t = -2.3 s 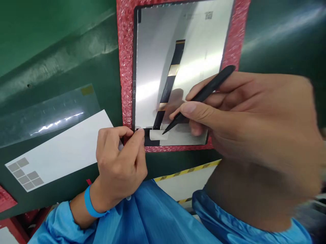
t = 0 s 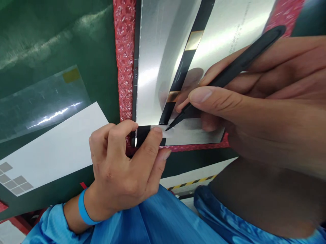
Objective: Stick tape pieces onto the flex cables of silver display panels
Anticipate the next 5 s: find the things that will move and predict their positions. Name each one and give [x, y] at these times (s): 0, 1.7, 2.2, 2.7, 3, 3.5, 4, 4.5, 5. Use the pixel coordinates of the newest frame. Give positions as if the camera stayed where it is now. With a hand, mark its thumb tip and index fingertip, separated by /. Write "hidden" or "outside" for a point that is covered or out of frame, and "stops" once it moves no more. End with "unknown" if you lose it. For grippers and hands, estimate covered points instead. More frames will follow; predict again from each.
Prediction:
silver display panel on pink bubble wrap: [193, 54] [193, 54] [193, 54] [192, 59] [199, 65] [138, 139] hidden hidden outside
black tweezers: [227, 76] [235, 74] [226, 92] [258, 49] [255, 70] [250, 115] hidden hidden outside
gray tape piece: [162, 131] [149, 129] [149, 129] [153, 102] [165, 104] [106, 167] outside outside outside
left hand: [158, 146]/[157, 131] [160, 161]/[145, 131] [172, 152]/[161, 117] [191, 9]/[158, 28] unknown
right hand: [183, 91]/[194, 93] [193, 80]/[207, 83] [250, 61]/[213, 86] [227, 47]/[220, 67] [252, 36]/[228, 55] [282, 59]/[228, 95] unknown

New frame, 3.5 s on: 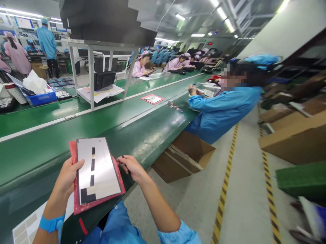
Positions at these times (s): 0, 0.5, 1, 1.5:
silver display panel on pink bubble wrap: [97, 171] [73, 194] [35, 216] outside
black tweezers: [125, 165] [102, 174] [78, 189] [57, 223]
gray tape piece: [91, 191] [65, 228] outside outside
left hand: [89, 161]/[87, 155] [63, 187]/[64, 177] unknown
right hand: [117, 154]/[118, 161] [90, 177]/[90, 173] [58, 208]/[60, 189] outside/[41, 222]

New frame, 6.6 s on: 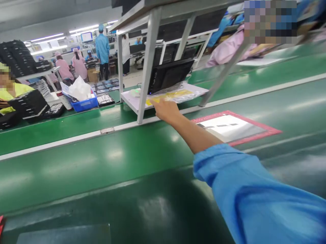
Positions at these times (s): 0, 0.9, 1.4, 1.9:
black tweezers: hidden [163, 100] [190, 85] outside
clear sheet of yellow tape pieces: [162, 100] [155, 102] [167, 91] [116, 205]
right hand: [157, 108]/[153, 102] [156, 102]/[161, 101] [172, 79]/[178, 85] outside

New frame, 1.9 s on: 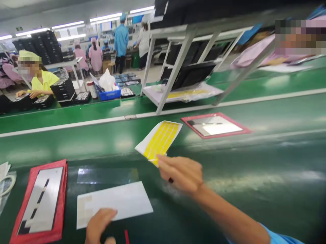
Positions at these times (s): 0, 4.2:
silver display panel on pink bubble wrap: [215, 126] [190, 165]
black tweezers: [171, 180] [225, 206]
clear sheet of yellow tape pieces: [159, 141] [129, 211]
left hand: [116, 234]/[118, 210] [174, 166]/[177, 169]
right hand: [161, 162]/[158, 164] [207, 186]/[211, 196]

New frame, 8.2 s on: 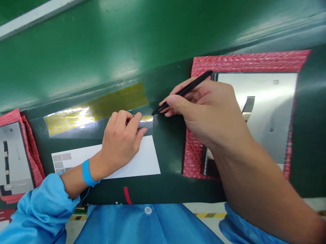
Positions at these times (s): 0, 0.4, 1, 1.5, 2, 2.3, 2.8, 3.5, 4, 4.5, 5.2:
black tweezers: [183, 92] [179, 92] [177, 92] [175, 92] [166, 93] [170, 91] [165, 91] [168, 90] [173, 89] [171, 89] [182, 88]
small yellow tape piece: [147, 118] [147, 118] [147, 118] [147, 118] [147, 118] [147, 118] [147, 118] [147, 118] [147, 118] [150, 121] [161, 121]
left hand: [143, 127]/[140, 119] [143, 127]/[140, 117] [150, 131]/[144, 115] [150, 131]/[144, 116] [152, 132]/[144, 115] [153, 132]/[144, 115] [153, 132]/[145, 115] [156, 135]/[146, 115] [157, 135]/[146, 115] [160, 136]/[146, 116] [155, 134]/[145, 115]
right hand: [163, 100]/[168, 98] [161, 101]/[165, 99] [160, 100]/[164, 99] [157, 100]/[161, 99] [151, 100]/[155, 100] [149, 97]/[157, 100] [148, 98]/[152, 100] [151, 99]/[153, 99] [153, 98]/[155, 99] [151, 101]/[153, 103] [163, 94]/[176, 102]

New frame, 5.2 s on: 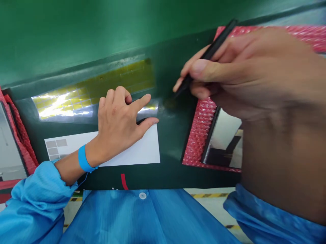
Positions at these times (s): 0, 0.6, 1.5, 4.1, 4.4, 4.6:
black tweezers: [204, 61] [303, 111] hidden hidden hidden outside
small yellow tape piece: [170, 104] [234, 144] hidden [217, 145] [215, 146] [211, 144]
left hand: [158, 121]/[148, 98] [148, 127]/[152, 116] [197, 161]/[206, 147] [204, 166]/[215, 149] [206, 168]/[215, 149] [216, 171]/[223, 148]
right hand: [179, 68]/[191, 81] [261, 111]/[266, 112] unknown

